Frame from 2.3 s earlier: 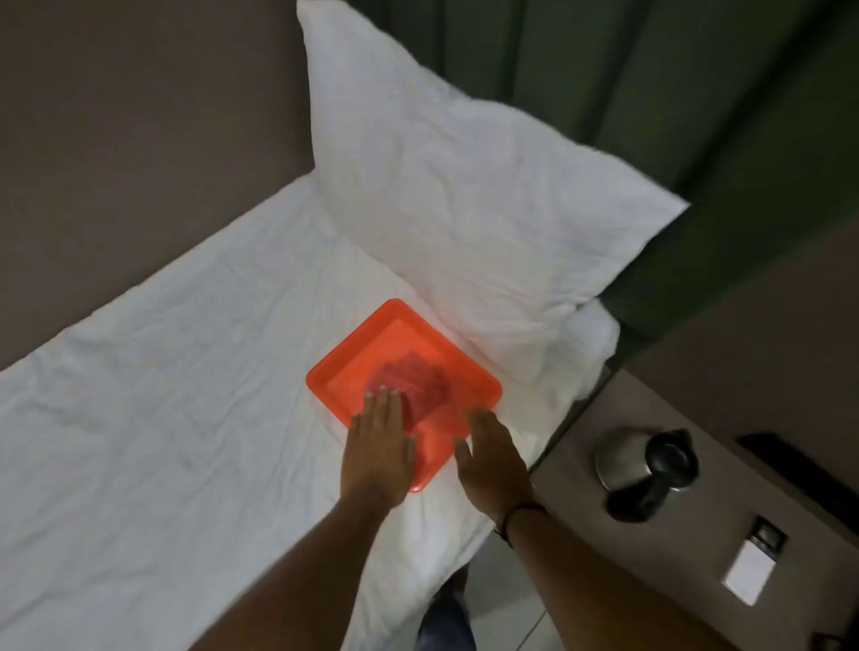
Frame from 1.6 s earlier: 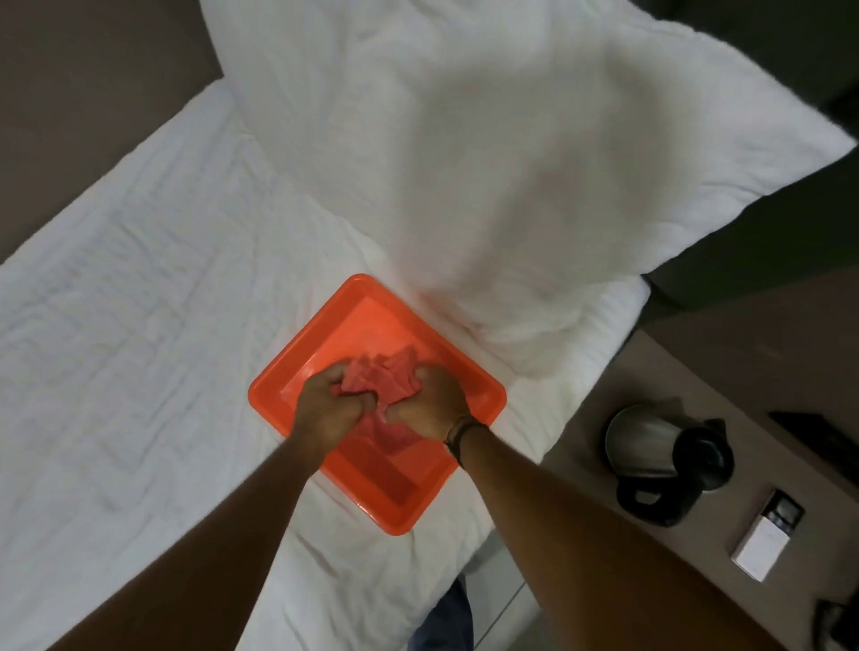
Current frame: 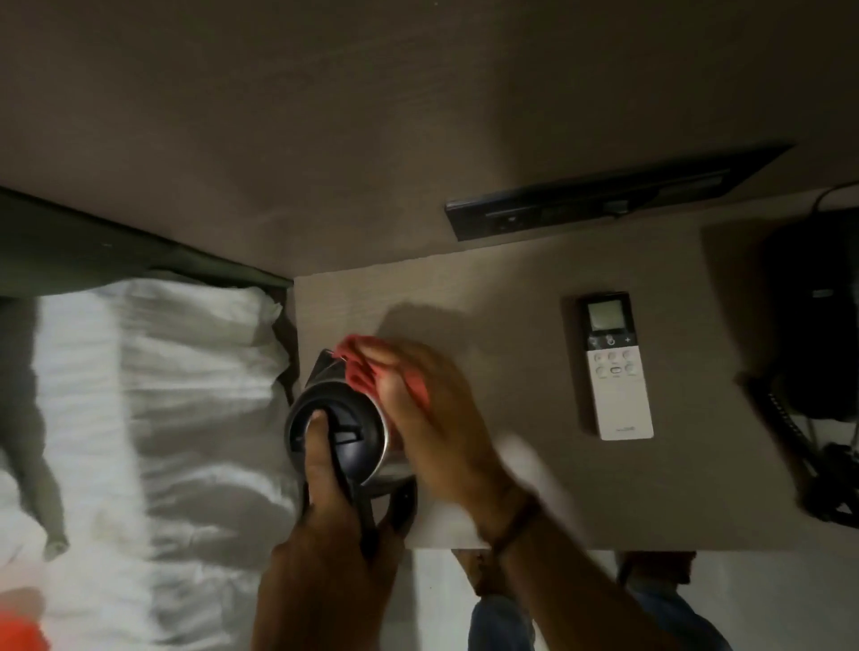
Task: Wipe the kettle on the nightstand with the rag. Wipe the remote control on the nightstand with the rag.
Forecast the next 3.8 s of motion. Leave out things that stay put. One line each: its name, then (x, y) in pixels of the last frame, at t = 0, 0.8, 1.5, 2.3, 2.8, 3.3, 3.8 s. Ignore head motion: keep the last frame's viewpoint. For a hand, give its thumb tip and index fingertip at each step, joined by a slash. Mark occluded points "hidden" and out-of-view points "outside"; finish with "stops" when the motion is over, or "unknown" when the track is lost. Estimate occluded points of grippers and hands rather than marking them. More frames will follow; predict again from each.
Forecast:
red rag: (376, 372) (423, 376) (446, 496) (594, 321) (610, 310) (596, 330) (777, 468)
left hand: (426, 522)/(324, 418) (403, 522)/(302, 406) (408, 518)/(278, 426) (670, 419)/(587, 405) (653, 417)/(587, 415) (648, 415)/(588, 422) (652, 426)/(583, 415)
right hand: (368, 356)/(348, 352) (405, 362)/(390, 334) (461, 456)/(450, 447) (621, 334)/(591, 291) (627, 330)/(601, 288) (615, 351)/(590, 307) (748, 454)/(727, 439)

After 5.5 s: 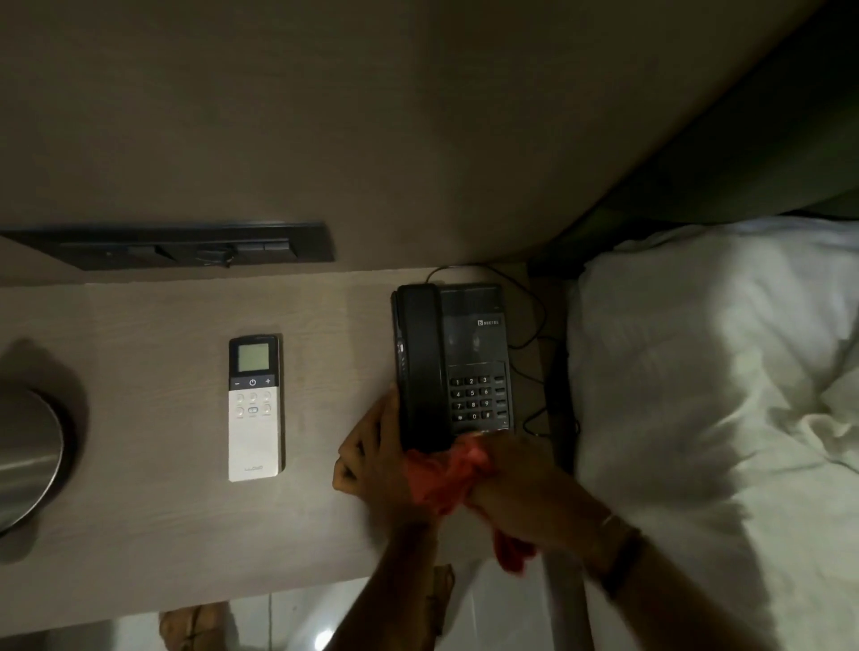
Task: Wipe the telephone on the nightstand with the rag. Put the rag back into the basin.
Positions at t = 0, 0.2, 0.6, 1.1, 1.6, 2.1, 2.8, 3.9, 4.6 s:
red rag: (454, 481) (530, 379) (477, 350) (472, 319) (469, 394) (467, 326) (473, 383) hidden outside
left hand: (453, 435)/(393, 395) (474, 429)/(399, 394) (476, 429)/(394, 393) (476, 435)/(396, 392) (475, 427)/(397, 392) stops
right hand: (460, 473)/(446, 484) (539, 384)/(520, 377) (478, 390)/(456, 346) (472, 342)/(454, 317) (472, 407)/(458, 370) (477, 375)/(456, 319) (475, 421)/(469, 372) unknown

